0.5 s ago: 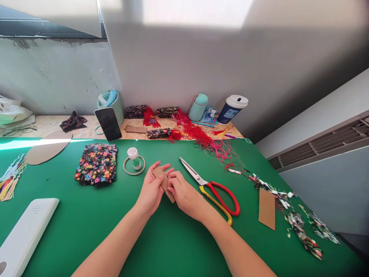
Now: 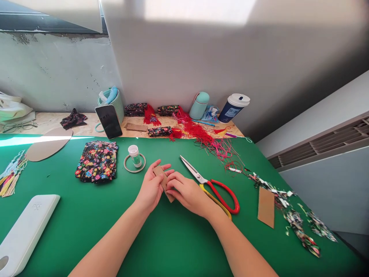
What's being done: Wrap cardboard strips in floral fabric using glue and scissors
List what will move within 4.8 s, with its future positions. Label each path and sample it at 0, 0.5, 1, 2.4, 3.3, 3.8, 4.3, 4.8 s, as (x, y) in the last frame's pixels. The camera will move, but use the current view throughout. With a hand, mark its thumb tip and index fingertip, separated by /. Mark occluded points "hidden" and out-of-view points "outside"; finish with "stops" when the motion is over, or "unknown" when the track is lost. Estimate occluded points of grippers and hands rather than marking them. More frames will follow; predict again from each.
narrow brown cardboard strip: (164, 183) (164, 184) (164, 183) (167, 190) (168, 190) (167, 185) (167, 180) (170, 183)
left hand: (165, 174)/(161, 161) (165, 176)/(161, 163) (164, 175)/(161, 161) (165, 182)/(164, 168) (167, 183)/(165, 167) (165, 176)/(162, 163) (166, 171)/(162, 160) (168, 173)/(162, 163)
right hand: (171, 189)/(169, 193) (169, 188)/(169, 195) (169, 186)/(170, 193) (169, 192)/(169, 197) (171, 192)/(171, 194) (173, 183)/(174, 187) (176, 175)/(178, 181) (188, 165)/(188, 168)

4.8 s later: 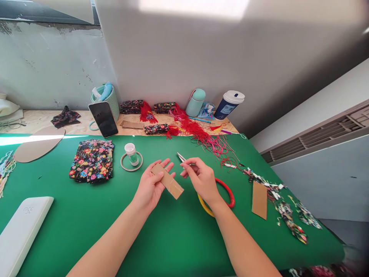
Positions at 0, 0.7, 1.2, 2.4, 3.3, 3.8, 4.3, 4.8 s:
narrow brown cardboard strip: (168, 181) (166, 175) (175, 183) (174, 180) stops
left hand: (165, 171)/(160, 161) (161, 169)/(154, 163) (178, 182)/(176, 178) (180, 180)/(180, 174) (181, 178)/(180, 173) (181, 179)/(181, 173) (181, 180)/(183, 171) (182, 182)/(183, 172)
right hand: (185, 163)/(186, 165) (176, 176)/(174, 175) (183, 168)/(180, 167) (177, 171)/(172, 171) (177, 173)/(172, 169) (177, 174)/(172, 172) (177, 173)/(172, 173) (179, 171)/(175, 171)

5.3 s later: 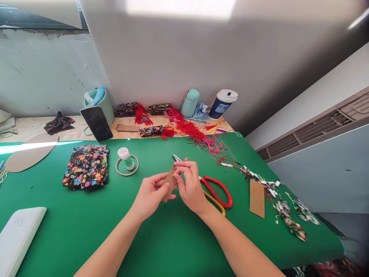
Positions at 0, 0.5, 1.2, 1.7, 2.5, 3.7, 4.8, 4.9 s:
left hand: (176, 182)/(177, 174) (173, 181)/(174, 173) (170, 178)/(170, 170) (171, 177)/(169, 169) (175, 181)/(172, 172) (175, 180)/(172, 172) stops
right hand: (178, 173)/(174, 175) (175, 175)/(172, 171) (180, 169)/(178, 171) (175, 172)/(173, 172) (191, 161)/(187, 163) (195, 157)/(199, 154) (200, 156)/(199, 154) (202, 157)/(203, 154)

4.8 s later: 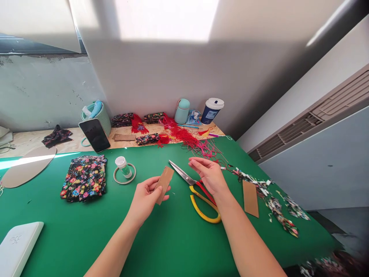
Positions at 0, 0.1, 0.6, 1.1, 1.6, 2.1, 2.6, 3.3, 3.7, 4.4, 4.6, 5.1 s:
left hand: (168, 185)/(166, 177) (168, 185)/(165, 176) (168, 186)/(167, 177) (170, 188)/(171, 179) (169, 192)/(173, 181) (169, 193)/(174, 182) (169, 194)/(173, 182) (171, 193)/(174, 182) (171, 194)/(174, 181) (170, 194)/(174, 181) (172, 195)/(174, 181) (172, 191)/(173, 180)
right hand: (192, 161)/(191, 159) (194, 161)/(195, 158) (184, 166)/(186, 163) (177, 173)/(173, 173) (173, 178)/(167, 177) (173, 179)/(165, 179) (174, 178)/(167, 179) (173, 179)/(168, 183) (175, 177)/(172, 182) (173, 178)/(170, 183) (175, 176)/(173, 180) (182, 167)/(182, 165)

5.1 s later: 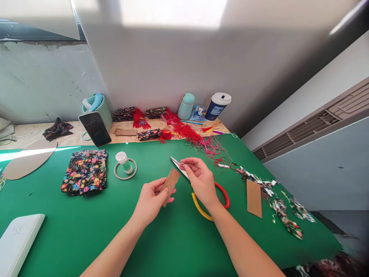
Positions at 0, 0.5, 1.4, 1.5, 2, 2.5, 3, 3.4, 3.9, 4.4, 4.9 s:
right hand: (185, 164)/(185, 162) (183, 166)/(183, 165) (176, 173)/(172, 170) (176, 172)/(172, 171) (176, 173)/(171, 174) (176, 173)/(171, 175) (180, 172)/(176, 175) (178, 172)/(177, 171) (186, 166)/(183, 168) (190, 160)/(191, 160) (198, 158)/(204, 155)

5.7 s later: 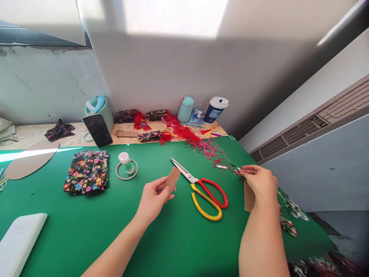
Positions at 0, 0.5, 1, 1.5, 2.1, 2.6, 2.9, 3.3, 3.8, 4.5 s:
left hand: (174, 187)/(173, 175) (173, 188)/(173, 176) (172, 187)/(172, 177) (171, 180)/(169, 178) (172, 182)/(170, 180) (170, 180)/(167, 178) (170, 179)/(167, 177) (169, 178)/(166, 176) (168, 179)/(165, 177) (164, 178)/(157, 180)
right hand: (242, 171)/(241, 169) (245, 171)/(243, 168) (244, 170)/(244, 167) (244, 158)/(244, 156) (174, 175)/(180, 186) (180, 172)/(184, 183) (180, 172)/(181, 182) (173, 181)/(180, 190) (179, 175)/(183, 184) (192, 169)/(191, 170)

